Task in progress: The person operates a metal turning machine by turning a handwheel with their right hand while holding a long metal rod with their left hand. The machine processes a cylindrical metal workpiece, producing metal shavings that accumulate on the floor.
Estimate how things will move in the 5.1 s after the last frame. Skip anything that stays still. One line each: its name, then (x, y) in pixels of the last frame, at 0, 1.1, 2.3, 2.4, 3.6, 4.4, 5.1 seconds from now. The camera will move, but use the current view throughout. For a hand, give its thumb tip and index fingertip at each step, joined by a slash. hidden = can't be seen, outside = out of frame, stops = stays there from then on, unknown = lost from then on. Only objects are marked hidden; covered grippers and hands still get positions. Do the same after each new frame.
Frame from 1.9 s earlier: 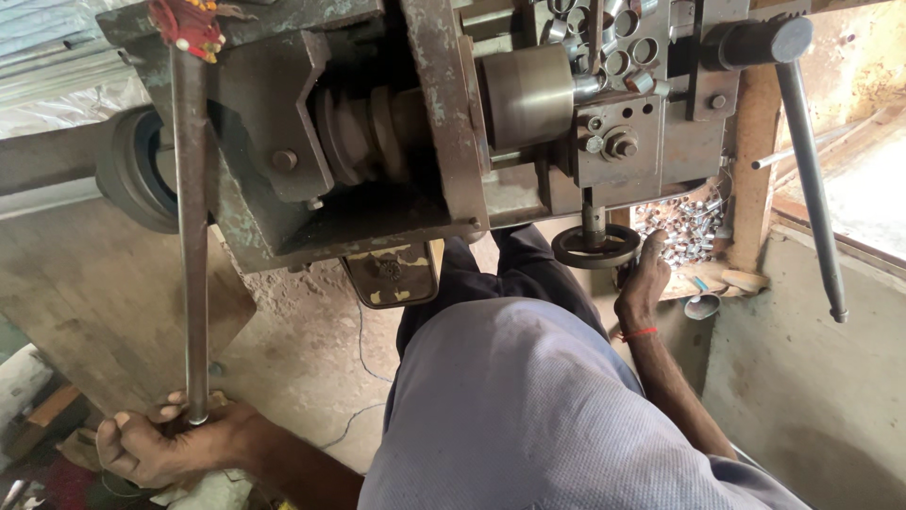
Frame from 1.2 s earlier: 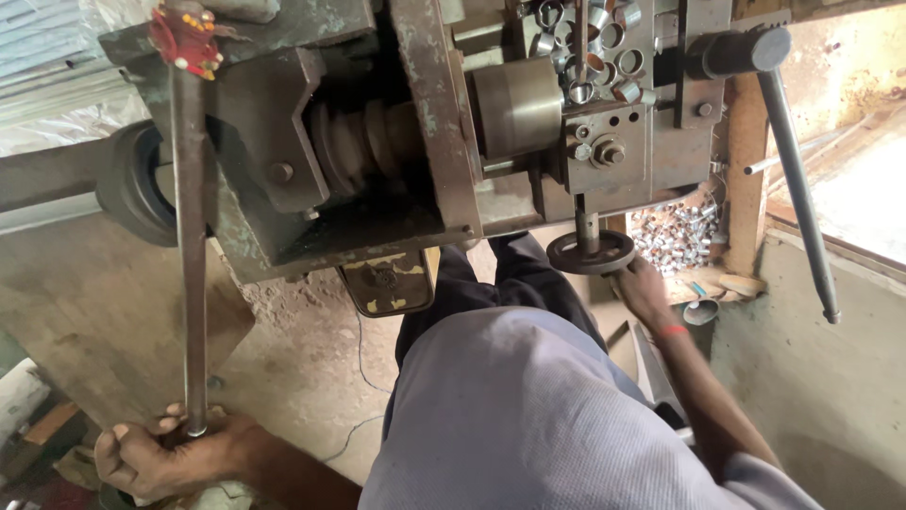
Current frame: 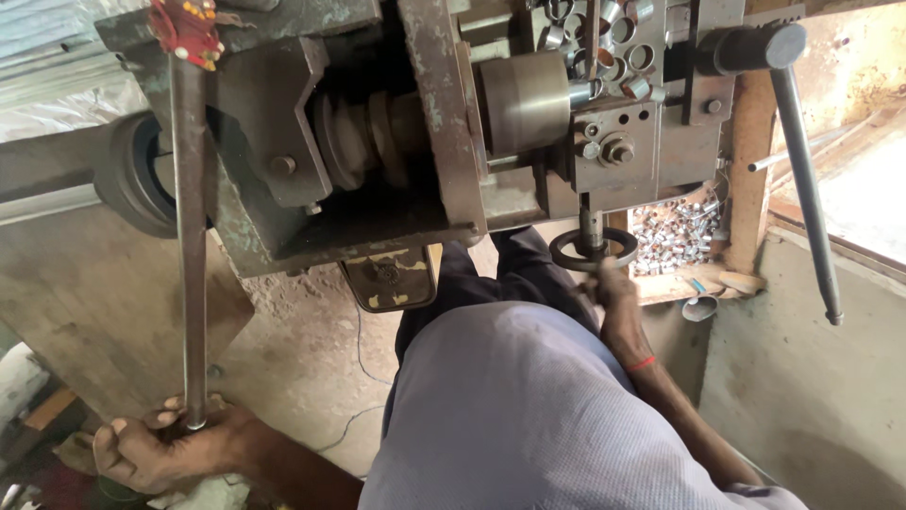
left hand: (122, 432)/(113, 421) (155, 426)/(134, 428) (155, 408)/(130, 418) (169, 411)/(135, 425) (158, 422)/(131, 425) (177, 412)/(137, 426) (167, 411)/(129, 423)
right hand: (610, 258)/(582, 276) (559, 268)/(557, 262) (582, 262)/(580, 256) (565, 280)/(561, 279) (550, 266)/(554, 266) (585, 272)/(577, 264) (639, 252)/(608, 255)

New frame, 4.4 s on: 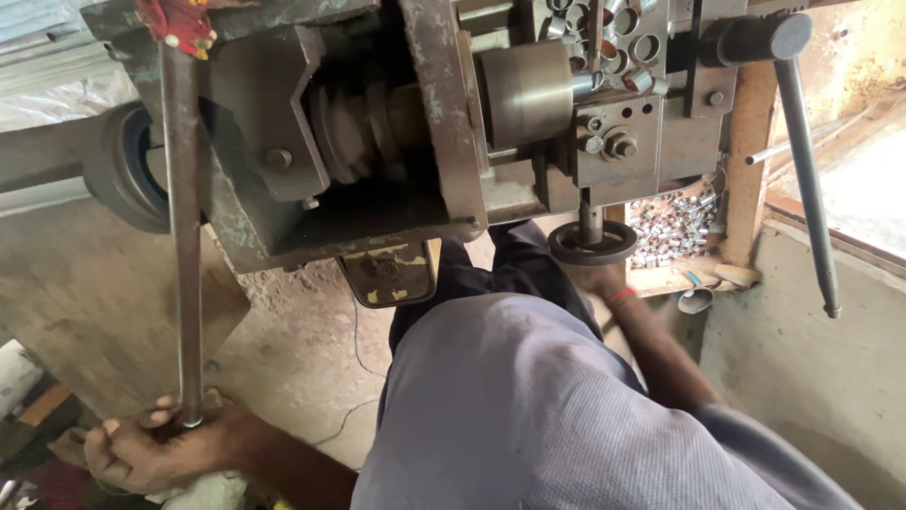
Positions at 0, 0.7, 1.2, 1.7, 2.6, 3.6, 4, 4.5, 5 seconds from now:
left hand: (163, 402)/(121, 416) (152, 401)/(112, 413) (154, 399)/(114, 412) (137, 432)/(95, 429) (144, 406)/(115, 416) (155, 394)/(122, 407) (134, 404)/(127, 405) (126, 412)/(106, 409) (166, 406)/(129, 417)
right hand: (582, 259)/(573, 251) (637, 239)/(605, 241) (667, 225)/(622, 245) (545, 264)/(546, 259) (560, 261)/(555, 268) (659, 232)/(611, 252) (662, 225)/(624, 263) (596, 245)/(590, 247) (582, 252)/(577, 241)

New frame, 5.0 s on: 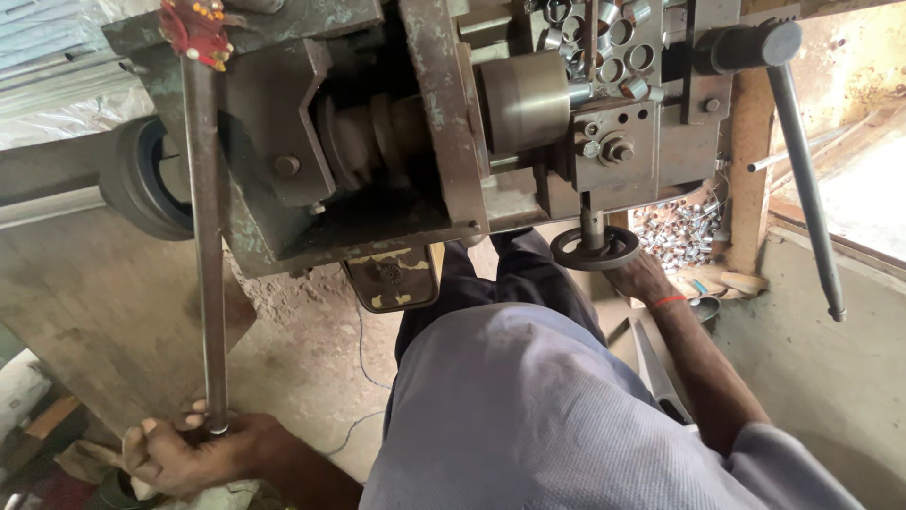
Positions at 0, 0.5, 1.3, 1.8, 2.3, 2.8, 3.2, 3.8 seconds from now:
left hand: (183, 411)/(148, 421) (160, 405)/(133, 413) (168, 401)/(154, 409) (141, 424)/(144, 413) (178, 410)/(143, 420) (162, 410)/(136, 417) stops
right hand: (588, 261)/(583, 250) (573, 261)/(571, 252) (667, 233)/(619, 256) (566, 265)/(562, 261) (580, 264)/(571, 253) (608, 260)/(594, 258) (616, 254)/(595, 262) (662, 232)/(619, 246)

